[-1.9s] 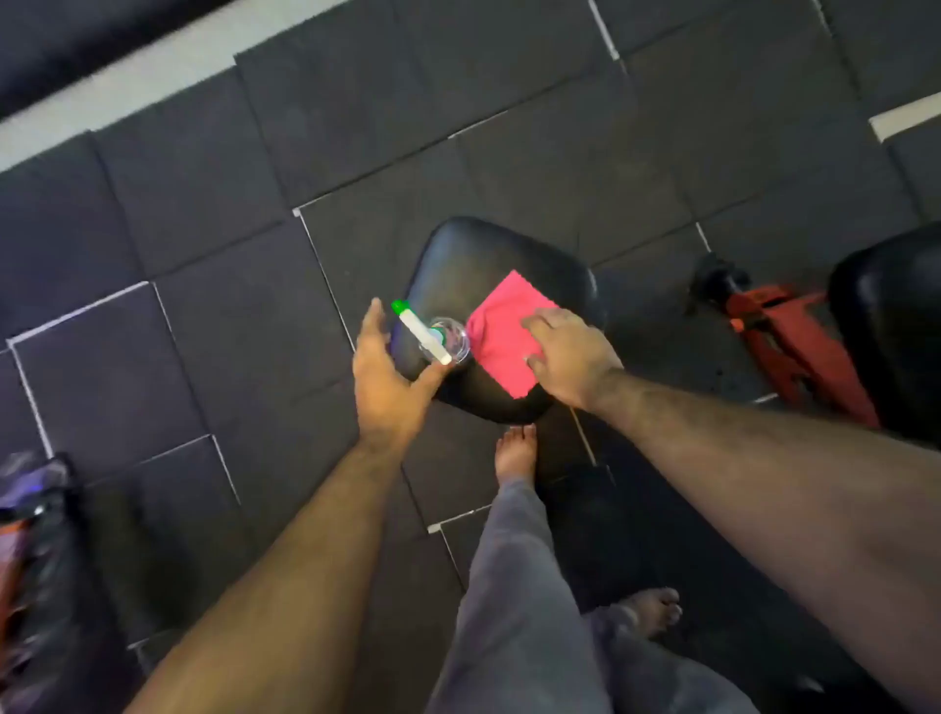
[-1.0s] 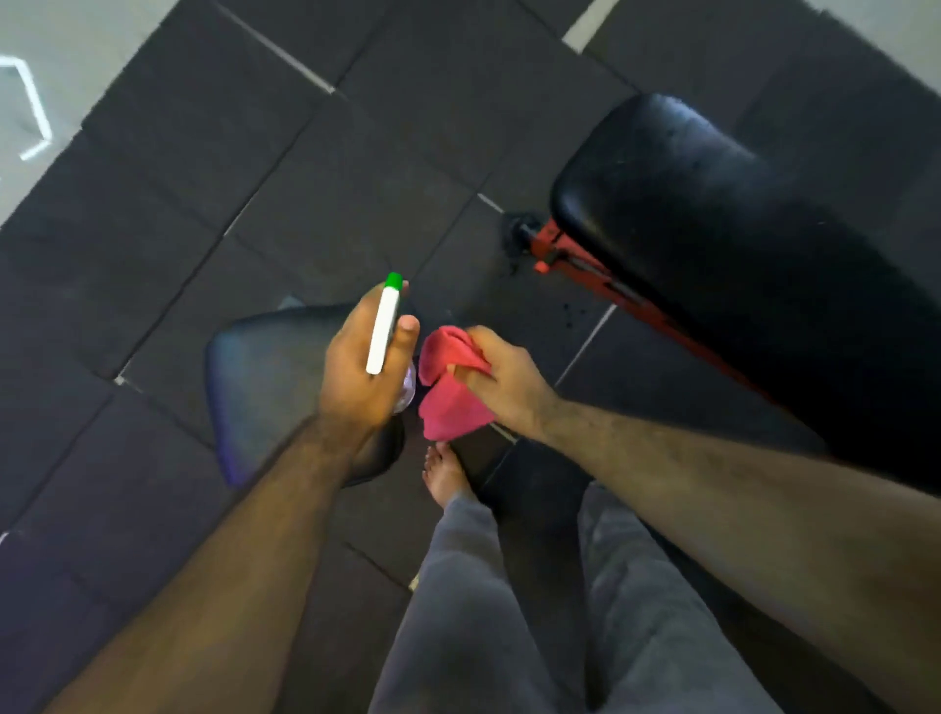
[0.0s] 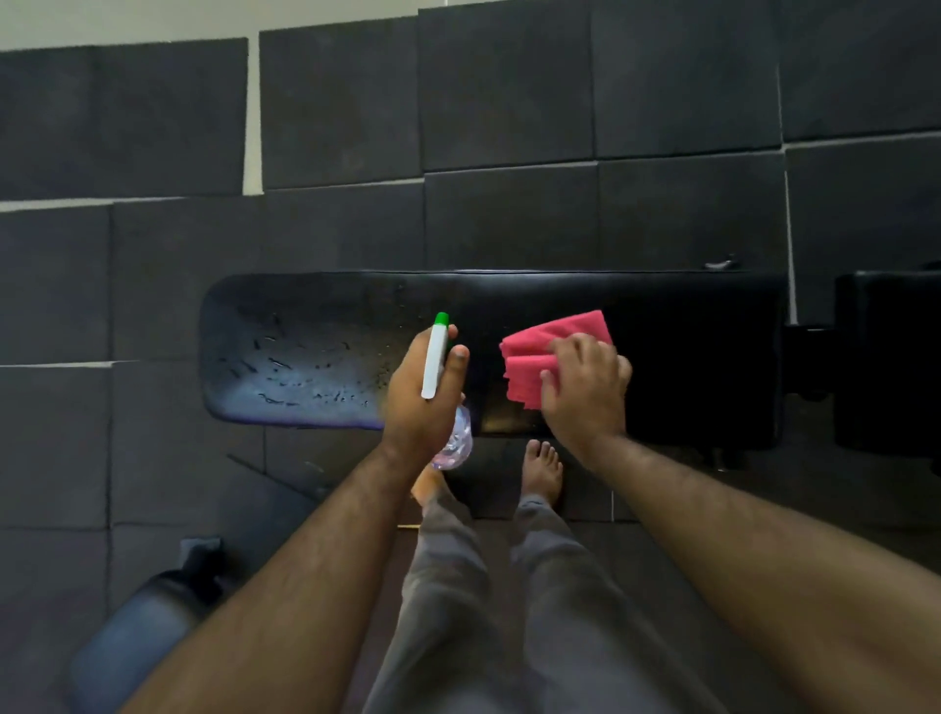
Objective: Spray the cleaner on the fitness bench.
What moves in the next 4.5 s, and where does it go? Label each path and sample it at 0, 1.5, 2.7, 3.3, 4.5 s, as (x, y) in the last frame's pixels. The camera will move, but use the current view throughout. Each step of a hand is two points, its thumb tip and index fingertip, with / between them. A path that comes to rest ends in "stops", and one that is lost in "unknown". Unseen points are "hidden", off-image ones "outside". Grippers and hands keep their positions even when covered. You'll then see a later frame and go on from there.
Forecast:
clear spray bottle with white and green trigger: (447, 409) (219, 452) (277, 505) (354, 391) (425, 385)
pink towel: (553, 356) (560, 363) (560, 363) (560, 363) (531, 373)
left hand: (458, 347)/(454, 336) (211, 382)/(218, 399) (296, 430)/(292, 451) (376, 333)/(370, 346) (460, 327)/(449, 348)
right hand: (549, 379)/(556, 352) (350, 429)/(299, 373) (397, 429)/(374, 375) (443, 437)/(420, 389) (548, 366)/(550, 332)

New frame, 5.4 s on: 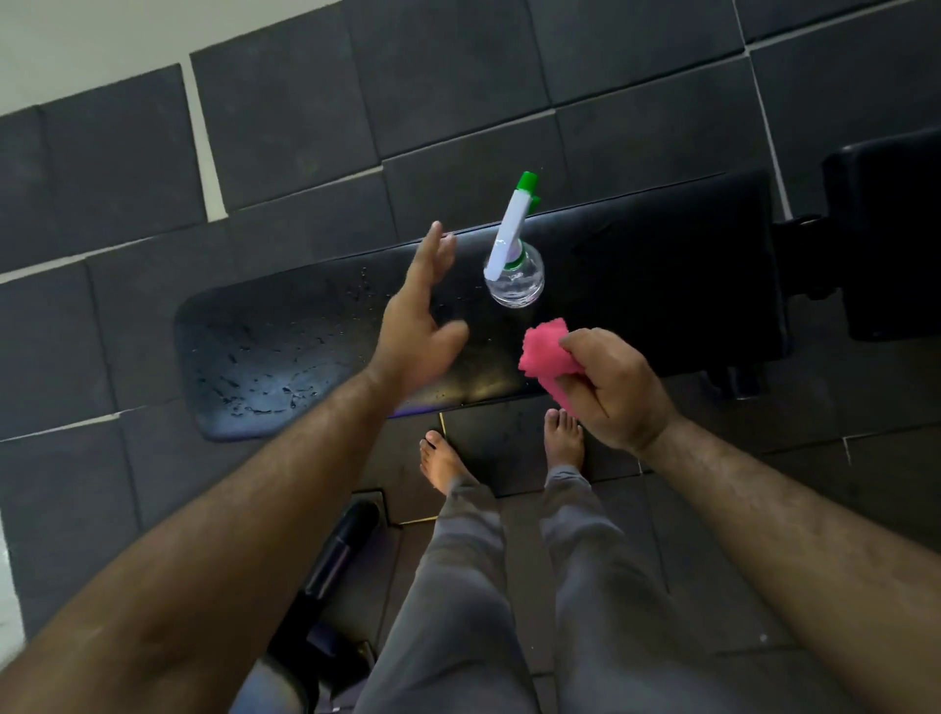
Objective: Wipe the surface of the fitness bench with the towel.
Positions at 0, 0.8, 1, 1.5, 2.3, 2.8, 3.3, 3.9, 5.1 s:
pink towel: (550, 358) (151, 433) (187, 409) (236, 395) (213, 330) (252, 344) (288, 375) (334, 350) (378, 293)
left hand: (456, 335)/(444, 243) (165, 463)/(140, 446) (235, 437)/(205, 397) (255, 366)/(196, 360) (222, 303)/(192, 285) (275, 328)/(252, 292) (329, 385)/(286, 325) (380, 336)/(340, 294) (410, 281)/(390, 237)
right hand: (558, 366)/(557, 351) (300, 392)/(300, 356) (315, 388)/(304, 342) (339, 389)/(324, 335) (342, 389)/(326, 335) (381, 377)/(383, 328) (406, 380)/(402, 330) (454, 394)/(456, 341) (495, 405)/(521, 351)

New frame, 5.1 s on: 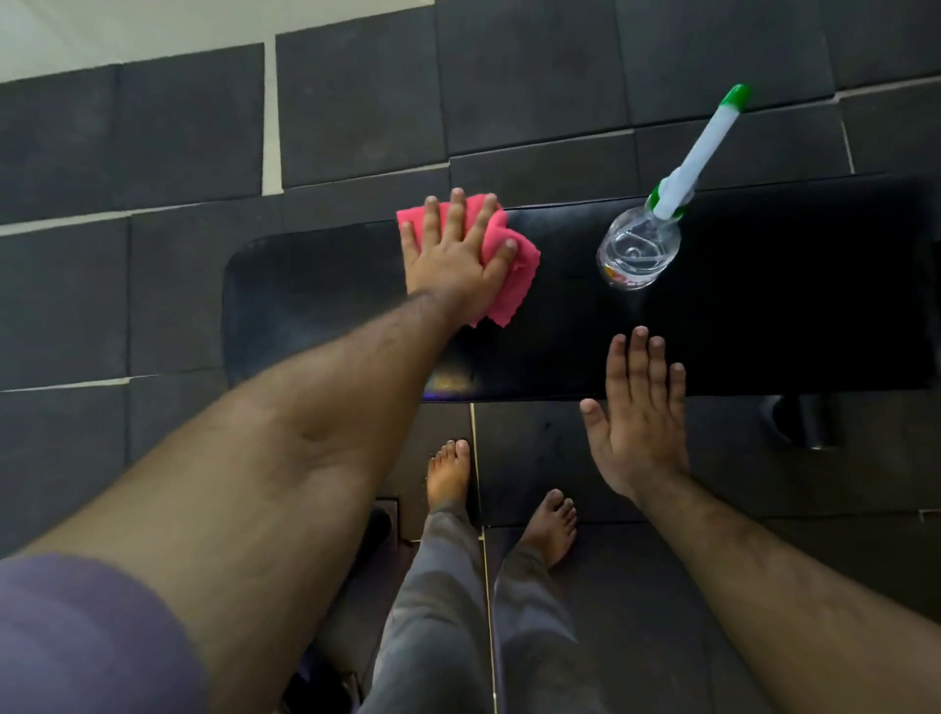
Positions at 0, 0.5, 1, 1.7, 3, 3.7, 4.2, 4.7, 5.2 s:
clear spray bottle with white and green trigger: (653, 225) (653, 225) (653, 225) (672, 230) (834, 490) (905, 360) (799, 422) (728, 342) (669, 259)
pink towel: (469, 256) (442, 345) (559, 362) (506, 302) (492, 287) stops
left hand: (514, 243)/(494, 196) (468, 370)/(479, 305) (578, 412)/(591, 349) (580, 295)/(539, 227) (604, 301)/(584, 236) (604, 302)/(584, 236) (603, 304)/(584, 238) (610, 307)/(585, 237) (659, 347)/(617, 269)
right hand: (589, 399)/(625, 341) (596, 395)/(631, 339) (616, 381)/(658, 334) (678, 216)/(718, 145) (824, 389)/(823, 390) (888, 264)/(894, 251) (751, 330)/(750, 332) (696, 243)/(699, 244) (686, 203)/(678, 171)

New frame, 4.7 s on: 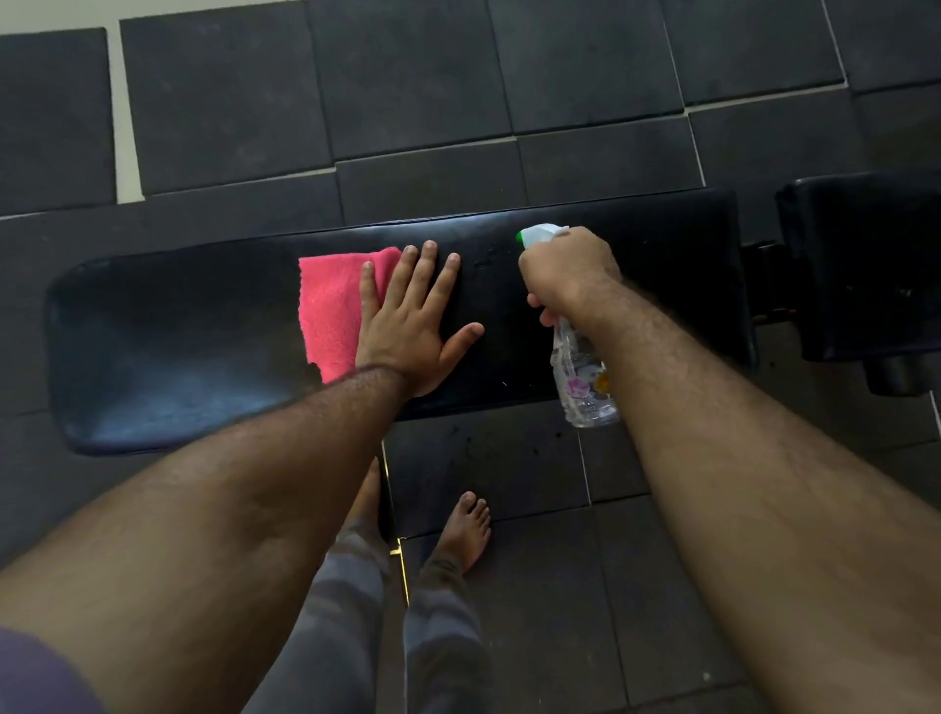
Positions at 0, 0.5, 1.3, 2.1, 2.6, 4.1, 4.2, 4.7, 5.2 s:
clear spray bottle with white and green trigger: (578, 349) (503, 279) (190, 290) (182, 288) stops
pink towel: (347, 311) (347, 311) (379, 318) (554, 336) (635, 303) (668, 299) (680, 253) (631, 275) (577, 327)
left hand: (474, 321)/(446, 252) (503, 363)/(466, 288) (257, 311)/(183, 284) (435, 323)/(401, 258) stops
right hand: (540, 258)/(547, 258) (508, 227)/(504, 195) (329, 352)/(347, 287) (493, 344)/(551, 314) (585, 293)/(644, 267) (631, 280)/(685, 257) (652, 229)/(704, 211) (590, 270)/(636, 237) (539, 341)/(566, 296)

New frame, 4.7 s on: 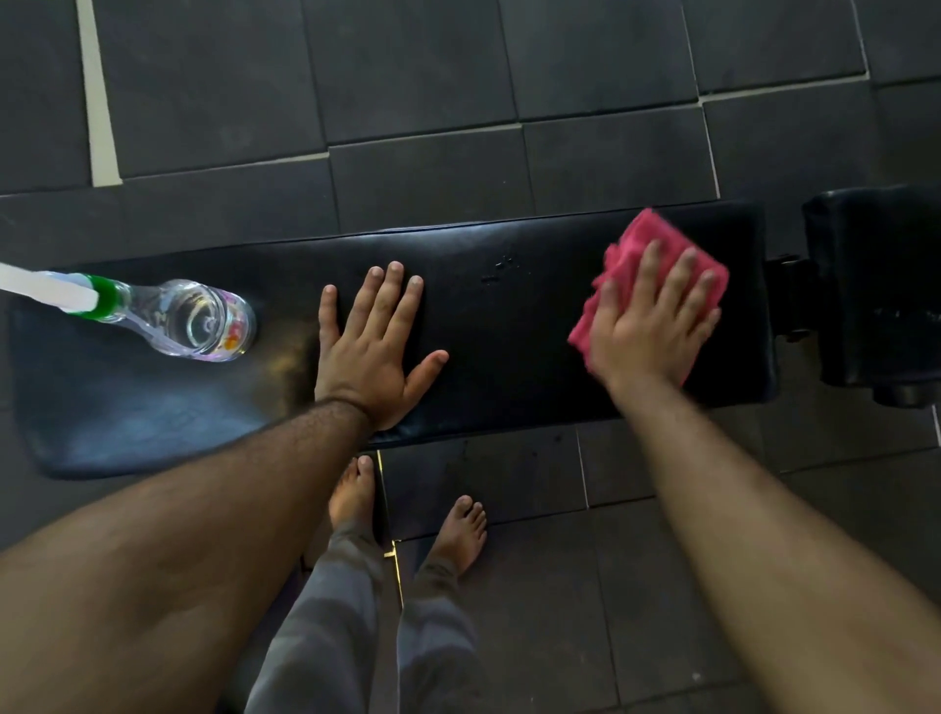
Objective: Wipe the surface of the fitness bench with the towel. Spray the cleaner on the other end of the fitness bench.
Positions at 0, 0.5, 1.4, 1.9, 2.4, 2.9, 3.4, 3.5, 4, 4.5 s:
clear spray bottle with white and green trigger: (159, 311) (159, 311) (159, 311) (159, 311) (159, 311) (240, 276) (656, 270) (736, 262) (824, 209) (897, 180)
pink towel: (648, 291) (589, 348) (619, 274) (483, 380) (464, 346) (480, 360) stops
left hand: (435, 346)/(406, 275) (434, 346)/(406, 275) (437, 348)/(407, 278) (385, 342)/(364, 285) (152, 314)/outside (243, 287)/(217, 164) (821, 235)/(740, 250) (903, 226)/(816, 241) outside/(905, 216) outside
right hand: (606, 288)/(656, 253) (549, 365)/(579, 316) (568, 260)/(611, 222) (445, 426)/(442, 370) (384, 389)/(414, 330) (404, 393)/(417, 337) (793, 321)/(810, 303) (860, 323)/(895, 301) (892, 329)/(930, 299) (882, 335)/(927, 299)

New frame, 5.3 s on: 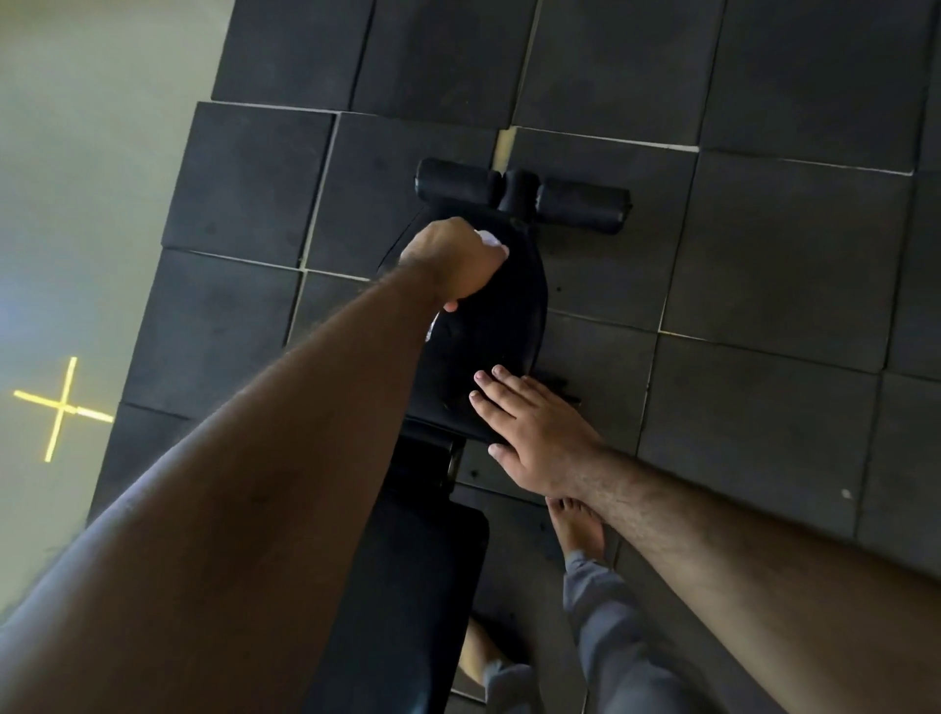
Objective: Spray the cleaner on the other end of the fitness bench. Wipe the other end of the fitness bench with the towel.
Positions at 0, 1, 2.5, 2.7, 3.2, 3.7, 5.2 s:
clear spray bottle with white and green trigger: (440, 309) (409, 397) outside outside outside outside hidden
pink towel: outside outside outside outside (376, 550) (464, 393) (476, 289)
left hand: (502, 245)/(496, 270) (453, 320)/(449, 349) outside outside (351, 620)/(304, 575) (428, 469)/(391, 427) (462, 478)/(402, 425)
right hand: (492, 441)/(477, 385) (525, 438)/(489, 397) outside outside (367, 520)/(367, 500) (449, 423)/(450, 368) (440, 300)/(454, 246)

